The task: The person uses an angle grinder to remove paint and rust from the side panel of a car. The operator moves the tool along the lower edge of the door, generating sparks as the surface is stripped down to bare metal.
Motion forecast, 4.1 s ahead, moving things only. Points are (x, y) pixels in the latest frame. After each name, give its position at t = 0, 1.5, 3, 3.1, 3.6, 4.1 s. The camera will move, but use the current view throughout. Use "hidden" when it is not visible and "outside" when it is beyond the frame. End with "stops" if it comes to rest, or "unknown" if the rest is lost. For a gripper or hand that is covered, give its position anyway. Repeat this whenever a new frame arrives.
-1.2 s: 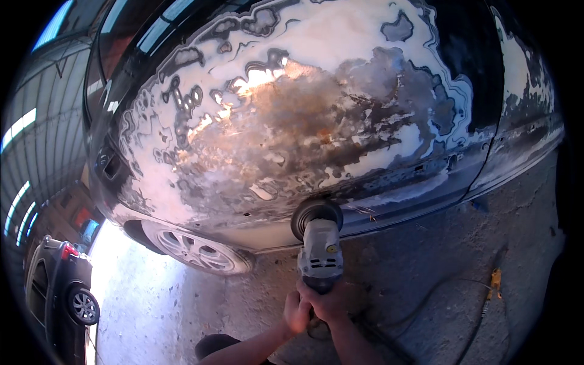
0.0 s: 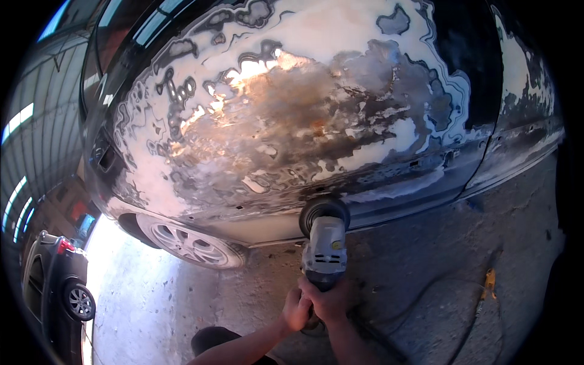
gray angle grinder: (326, 247) (320, 244) (326, 248) (328, 247) (313, 250) (328, 250)

